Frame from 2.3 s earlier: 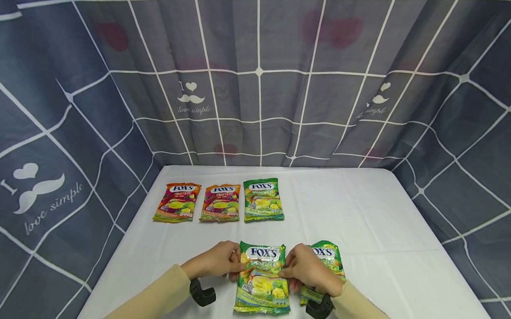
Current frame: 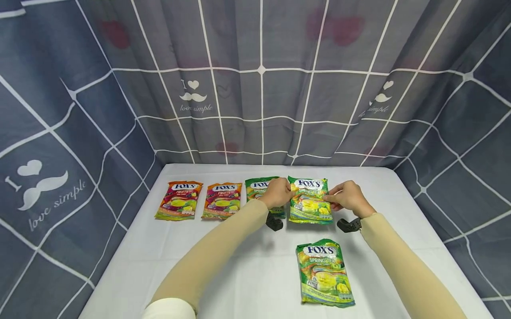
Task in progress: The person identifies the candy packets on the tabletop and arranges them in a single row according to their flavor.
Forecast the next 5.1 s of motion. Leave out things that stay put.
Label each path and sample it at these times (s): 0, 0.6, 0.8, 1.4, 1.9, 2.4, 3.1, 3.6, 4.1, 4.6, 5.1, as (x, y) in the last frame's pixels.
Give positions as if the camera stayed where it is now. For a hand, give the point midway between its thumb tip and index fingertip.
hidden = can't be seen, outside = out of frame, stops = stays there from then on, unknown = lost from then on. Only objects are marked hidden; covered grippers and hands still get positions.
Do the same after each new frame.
left hand: (291, 198) (292, 195) (292, 195) (292, 195) (289, 194) (288, 194) (296, 208) (299, 232) (294, 260) (295, 272) (300, 276)
right hand: (325, 199) (326, 196) (324, 197) (323, 197) (324, 197) (327, 197) (330, 208) (334, 229) (339, 249) (344, 267) (342, 272)

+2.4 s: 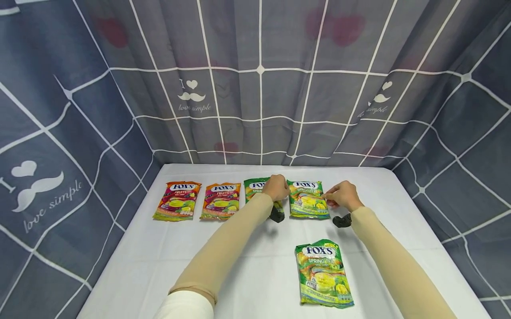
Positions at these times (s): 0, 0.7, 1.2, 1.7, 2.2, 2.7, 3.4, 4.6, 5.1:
green Fox's candy packet: (323, 273) (323, 273) (323, 273) (323, 273) (323, 273) (323, 273) (325, 272) (348, 227) (353, 214)
left hand: (287, 194) (296, 208) (299, 232) (293, 261) (294, 273) (299, 277) (304, 275) (329, 229) (337, 215)
right hand: (326, 197) (329, 208) (334, 230) (338, 250) (343, 268) (341, 272) (343, 271) (365, 227) (371, 215)

